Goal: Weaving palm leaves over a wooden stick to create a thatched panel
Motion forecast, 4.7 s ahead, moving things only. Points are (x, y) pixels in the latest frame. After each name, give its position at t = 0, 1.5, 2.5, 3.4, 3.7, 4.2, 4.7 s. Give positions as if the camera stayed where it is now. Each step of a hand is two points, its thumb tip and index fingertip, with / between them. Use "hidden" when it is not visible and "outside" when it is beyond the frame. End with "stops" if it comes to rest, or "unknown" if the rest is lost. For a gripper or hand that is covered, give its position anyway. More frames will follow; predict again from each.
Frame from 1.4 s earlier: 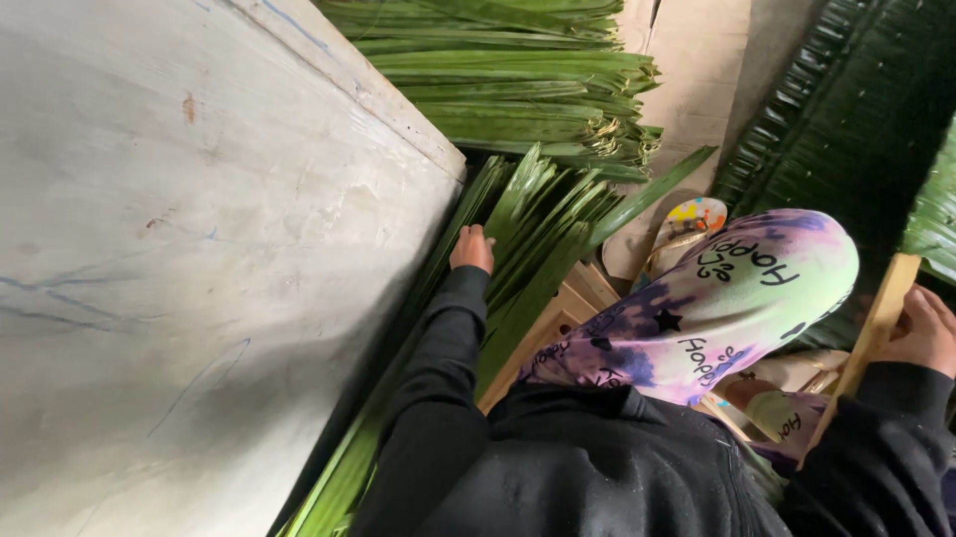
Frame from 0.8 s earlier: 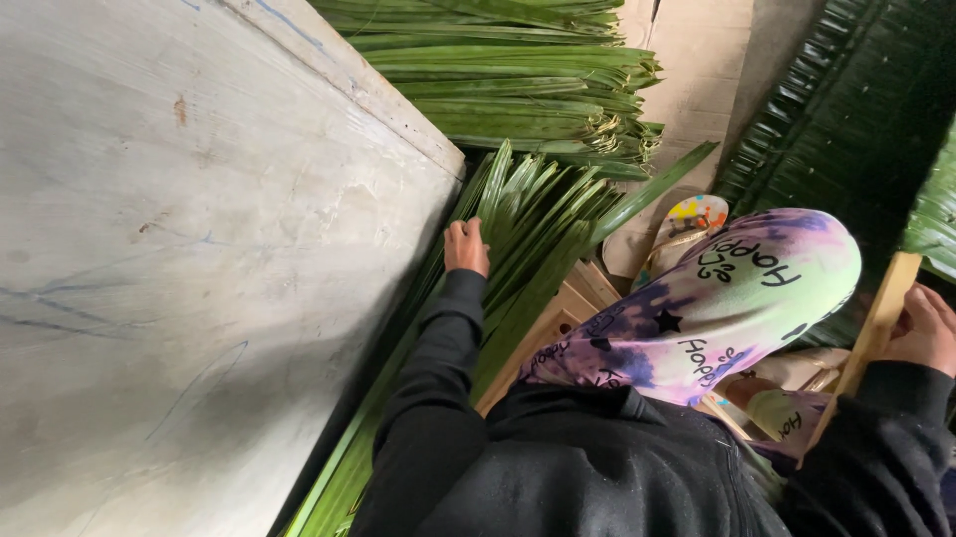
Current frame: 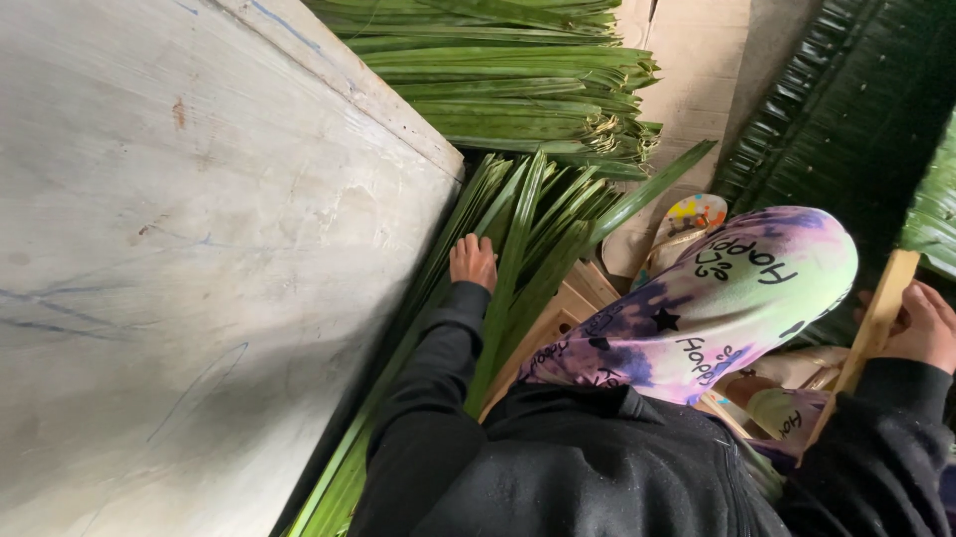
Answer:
bunch of long green palm leaves: (505, 291) (628, 327) (583, 328) (565, 316) (565, 321) (679, 321) (910, 296)
thatched leaf panel on wooden stick: (934, 209) outside stops
left hand: (489, 254)/(483, 247) (520, 266)/(510, 253) (542, 236)/(528, 221) (612, 282)/(605, 269) (613, 288)/(609, 281) (673, 366)/(673, 332) outside
right hand: (918, 288)/(909, 273) (628, 337)/(628, 322) (613, 291)/(621, 281) (601, 302)/(609, 297) (599, 305)/(610, 304) (862, 343)/(886, 347) outside

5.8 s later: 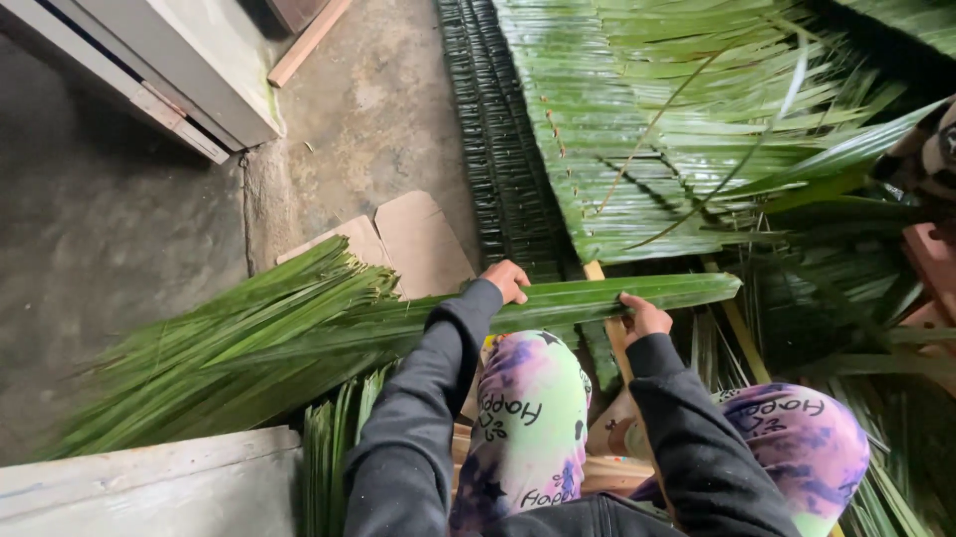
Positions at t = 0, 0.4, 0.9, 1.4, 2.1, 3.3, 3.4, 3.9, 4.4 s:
bunch of long green palm leaves: (493, 312) (498, 319) (571, 283) (502, 307) (494, 310) (498, 272) stops
thatched leaf panel on wooden stick: (642, 127) (642, 127) (656, 56) (668, 86) stops
left hand: (526, 302)/(528, 288) (563, 251)/(552, 261) (616, 209)/(602, 191) (563, 288)/(547, 278) (550, 296)/(551, 277) (558, 259)/(559, 247) stops
right hand: (623, 288)/(639, 298) (617, 287)/(633, 298) (643, 258)/(658, 274) (606, 271)/(620, 281) (606, 284)/(620, 293) (629, 248)/(639, 263) (630, 246)/(639, 260) (604, 250)/(615, 266) (603, 250)/(613, 264)

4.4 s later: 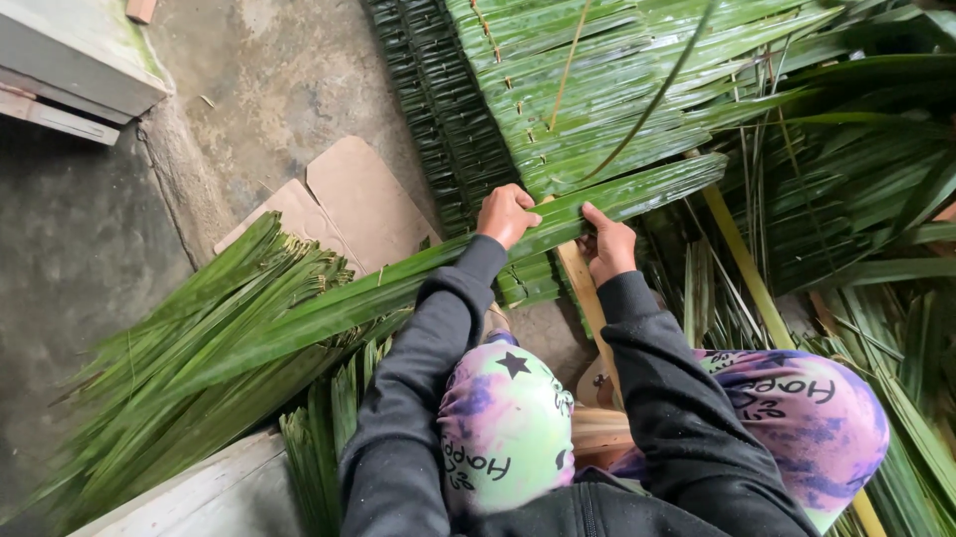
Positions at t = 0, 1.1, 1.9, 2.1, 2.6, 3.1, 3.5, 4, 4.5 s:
bunch of long green palm leaves: (463, 251) (466, 274) (462, 272) (462, 273) (544, 250) (559, 241) (608, 227) (614, 220) (660, 213)
left hand: (536, 222)/(532, 208) (541, 243)/(538, 230) (541, 242)/(539, 229) (542, 243)/(539, 230) (544, 246)/(520, 237) (544, 243)/(516, 250) (556, 234)/(534, 237) (574, 221)/(557, 220) (580, 238)/(565, 232)
right hand: (582, 205)/(596, 217) (581, 225)/(598, 235) (579, 228)/(595, 239) (581, 229)/(595, 240) (583, 228)/(597, 236) (578, 230)/(592, 242) (580, 226)/(595, 243) (582, 225)/(593, 248) (631, 207)/(650, 226)

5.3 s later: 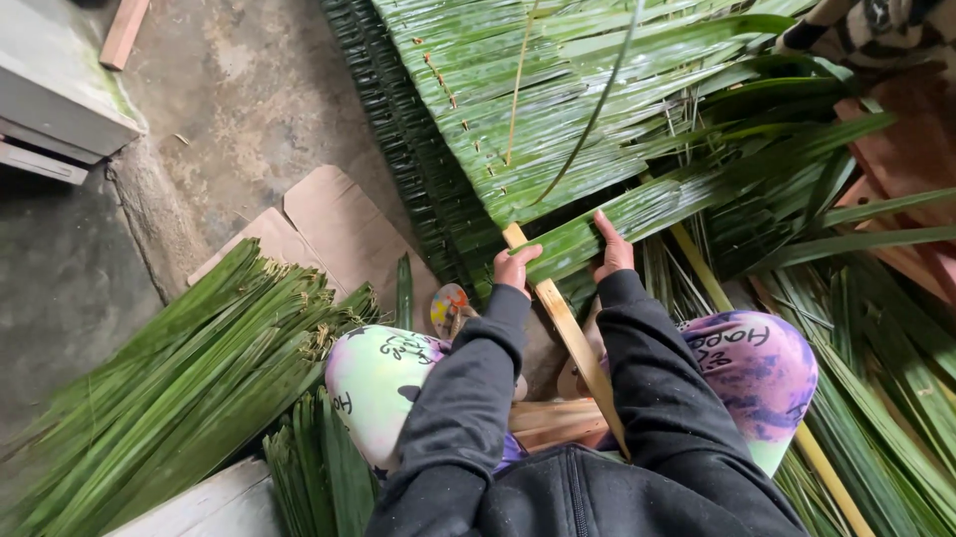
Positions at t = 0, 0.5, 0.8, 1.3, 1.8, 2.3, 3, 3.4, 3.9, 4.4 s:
bunch of long green palm leaves: (657, 206) (647, 222) (646, 246) (631, 227) (627, 226) (618, 198) (618, 192) (617, 199) (626, 202) (633, 199)
thatched leaf panel on wooden stick: (553, 92) (553, 92) (553, 92) (553, 92) (553, 92) (553, 92) (553, 92) (540, 108) (536, 97) (542, 89)
left hand: (540, 243)/(526, 243) (517, 247)/(527, 255) (500, 241)/(513, 248) (500, 232)/(513, 241) (501, 227)/(514, 242) (500, 226)/(511, 240) (499, 223)/(512, 241) (521, 219)/(506, 221) (523, 219)/(507, 219) (489, 164)/(485, 160)
right hand: (594, 207)/(601, 218) (598, 203)/(616, 229) (601, 213)/(614, 247) (596, 204)/(602, 228) (595, 206)/(602, 229) (589, 188)/(596, 206) (592, 180)/(590, 201) (591, 185)/(588, 204) (546, 199)/(554, 214) (534, 208)/(554, 222)

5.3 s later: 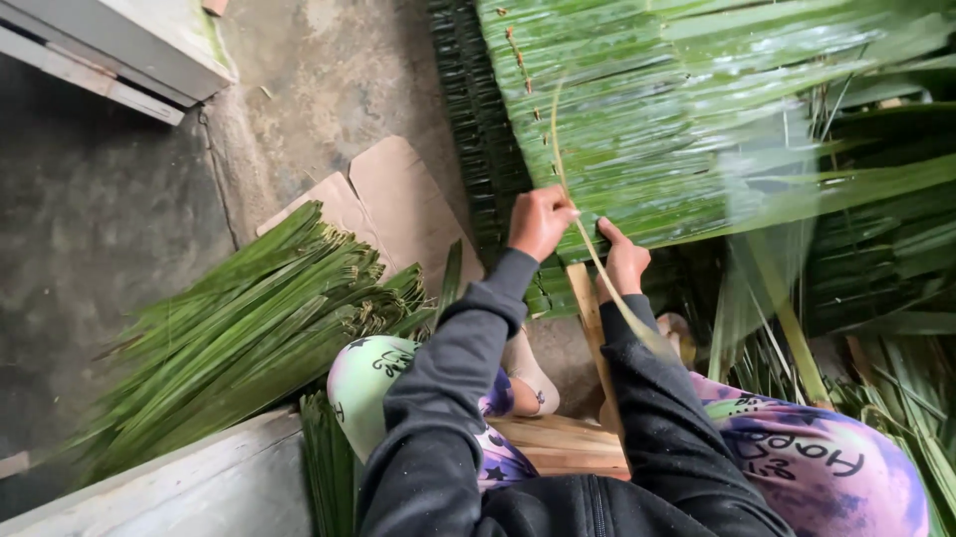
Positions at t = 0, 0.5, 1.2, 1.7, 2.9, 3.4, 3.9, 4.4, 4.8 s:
thin stitching strip: (580, 224) (588, 238) (595, 243) (601, 243) (609, 250) (614, 254) (613, 253) (600, 242) (595, 243)
left hand: (575, 215)/(571, 214) (581, 224)/(576, 222) (587, 229)/(578, 223) (543, 233)/(546, 227) (562, 266)/(565, 258) (566, 260)/(573, 267) (566, 255)/(571, 266) (550, 246)/(555, 242) (581, 233)/(582, 238)

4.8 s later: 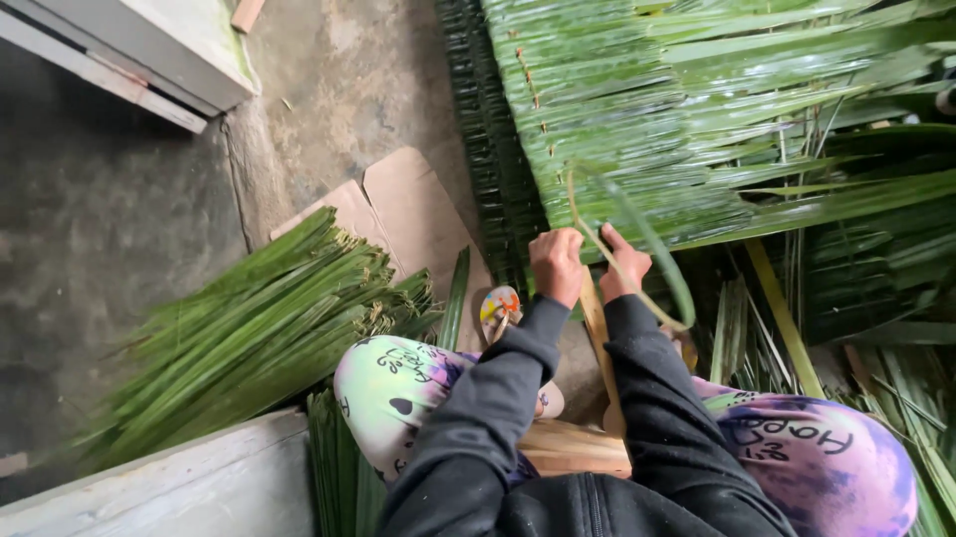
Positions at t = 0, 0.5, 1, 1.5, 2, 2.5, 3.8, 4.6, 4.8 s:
bunch of long green palm leaves: (717, 227) (730, 215) (739, 212) (724, 211) (740, 217) (739, 215) (706, 214) (690, 220) (692, 219)
thatched leaf panel on wooden stick: (642, 116) (643, 107) (644, 101) (639, 101) (652, 99) (644, 102) (636, 110) (615, 121) (616, 120)
thin stitching strip: (597, 246) (599, 255) (602, 241) (596, 223) (533, 107) (565, 168) (606, 272) (605, 309) (602, 313)
left hand: (584, 236)/(584, 241) (587, 244)/(584, 237) (594, 230)/(589, 231) (585, 205)/(588, 208) outside (581, 142)/(580, 147) (594, 231)/(597, 221) (712, 417)/(678, 430) (704, 425)/(672, 436)
right hand: (606, 222)/(615, 234) (600, 219)/(611, 233) (600, 214)/(610, 230) (606, 224)/(612, 234) (615, 224)/(612, 227) (605, 219)/(616, 235) (579, 218)/(590, 231) (595, 228)/(599, 228) (597, 225)/(599, 226)

